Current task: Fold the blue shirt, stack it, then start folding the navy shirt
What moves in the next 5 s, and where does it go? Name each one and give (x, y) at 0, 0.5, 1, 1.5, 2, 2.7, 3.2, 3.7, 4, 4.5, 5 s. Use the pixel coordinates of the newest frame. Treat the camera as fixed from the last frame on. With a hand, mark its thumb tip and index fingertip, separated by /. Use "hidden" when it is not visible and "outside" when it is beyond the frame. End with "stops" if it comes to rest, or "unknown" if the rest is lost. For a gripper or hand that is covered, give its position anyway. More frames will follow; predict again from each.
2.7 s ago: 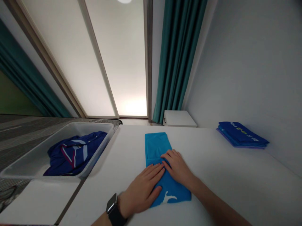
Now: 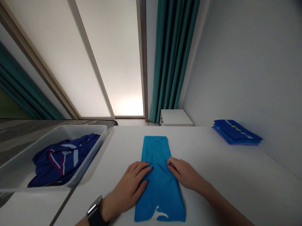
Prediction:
left hand: (146, 181)/(154, 168) (166, 220)/(161, 209) (168, 218)/(166, 214) (176, 213)/(181, 187) (174, 213)/(180, 185) (170, 202)/(176, 179) (145, 162)/(143, 169) (144, 164)/(142, 170) (141, 161)/(142, 165) (163, 197)/(165, 175) (161, 196)/(163, 174)
right hand: (169, 166)/(168, 170) (169, 166)/(167, 167) (170, 166)/(166, 169) (173, 161)/(170, 163) (170, 168)/(172, 171) (170, 167)/(172, 170) (170, 167)/(172, 171) (170, 166)/(172, 171) (172, 163)/(171, 167) (169, 185)/(160, 172) (166, 196)/(160, 175)

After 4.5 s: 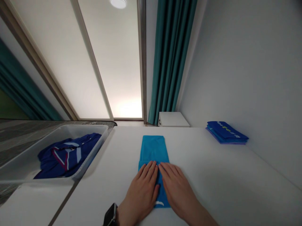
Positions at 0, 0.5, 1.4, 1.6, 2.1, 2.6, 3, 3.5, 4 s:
left hand: (159, 187)/(161, 168) (157, 187)/(159, 168) (141, 189)/(143, 169) (135, 184)/(138, 166) (131, 182)/(137, 168) (135, 184)/(139, 169) (137, 186)/(138, 167) (159, 197)/(162, 175) (166, 194)/(163, 171)
right hand: (165, 177)/(157, 166) (162, 187)/(157, 169) (162, 186)/(158, 168) (158, 183)/(158, 165) (138, 190)/(139, 168) (138, 190)/(139, 168) (152, 178)/(152, 161) (176, 180)/(170, 175) (177, 192)/(179, 204)

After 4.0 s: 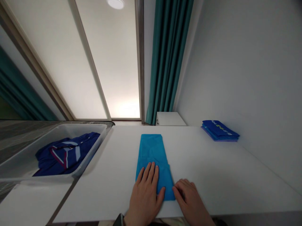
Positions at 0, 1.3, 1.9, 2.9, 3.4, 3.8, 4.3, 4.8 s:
light blue shirt with white print: (153, 165) (154, 165) (154, 165) (153, 165) (153, 165) (153, 164) (153, 176) (154, 169)
left hand: (163, 188)/(161, 166) (164, 188)/(160, 168) (160, 187)/(159, 167) (142, 203)/(153, 188) (140, 196)/(151, 189) (141, 191)/(148, 185) (137, 203)/(145, 176) (140, 182)/(138, 178)
right hand: (173, 185)/(176, 196) (175, 198)/(172, 194) (171, 191)/(163, 176) (166, 203)/(157, 195) (168, 198)/(162, 192) (166, 192)/(160, 186) (173, 208)/(162, 197) (160, 161)/(162, 162)

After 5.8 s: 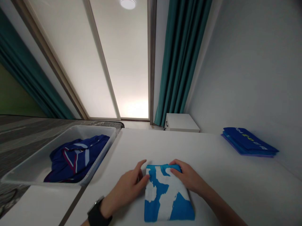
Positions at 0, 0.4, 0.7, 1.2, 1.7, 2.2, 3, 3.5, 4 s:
light blue shirt with white print: (167, 191) (165, 188) (165, 185) (165, 185) (163, 188) (166, 188) (164, 185) (162, 161) (163, 160)
left hand: (149, 176)/(148, 163) (152, 166)/(151, 169) (147, 167)/(152, 168) (148, 167)/(153, 167) (148, 167)/(150, 169) (147, 164)/(151, 165) (149, 164)/(150, 165) (147, 160)/(146, 161) (147, 160)/(147, 161)
right hand: (171, 169)/(170, 169) (172, 166)/(170, 167) (173, 165)/(171, 169) (172, 162)/(171, 168) (159, 181)/(157, 164) (152, 198)/(149, 170) (160, 183)/(160, 161) (161, 159)/(154, 146) (159, 172)/(155, 156)

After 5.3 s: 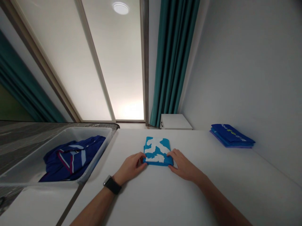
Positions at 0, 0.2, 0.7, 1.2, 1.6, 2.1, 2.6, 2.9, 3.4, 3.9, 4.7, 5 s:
left hand: (145, 164)/(146, 160) (144, 162)/(146, 161) (146, 162)/(146, 161) (143, 162)/(145, 161) (143, 161)/(144, 160) (144, 161)/(144, 160) (144, 161)/(144, 161) (144, 161)/(144, 161) (144, 161)/(144, 161) (144, 161)/(144, 161) (141, 162)/(141, 162) (145, 161)/(140, 163)
right hand: (171, 164)/(166, 158) (170, 163)/(166, 158) (166, 161)/(164, 159) (168, 162)/(164, 159) (173, 164)/(168, 163) (175, 168)/(166, 164) (175, 166)/(170, 165) (173, 165)/(170, 164) (173, 167)/(166, 165) (173, 168)/(168, 165) (176, 164)/(172, 164) (176, 163)/(172, 162)

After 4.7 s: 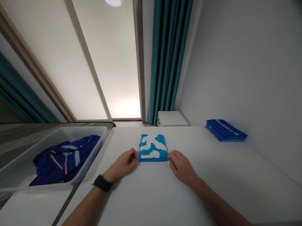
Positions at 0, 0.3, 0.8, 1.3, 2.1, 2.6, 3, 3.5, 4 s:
left hand: (137, 159)/(137, 160) (141, 159)/(136, 161) (139, 161)/(139, 164) (137, 154)/(140, 150) (142, 168)/(150, 155) (132, 151)/(135, 144) (138, 154)/(140, 145) (138, 156)/(141, 153) (145, 165)/(151, 161)
right hand: (172, 160)/(168, 161) (172, 159)/(168, 158) (170, 160)/(166, 159) (170, 153)/(166, 146) (151, 149)/(153, 139) (154, 153)/(150, 143) (157, 149)/(152, 142) (162, 161)/(155, 150) (154, 158)/(150, 150)

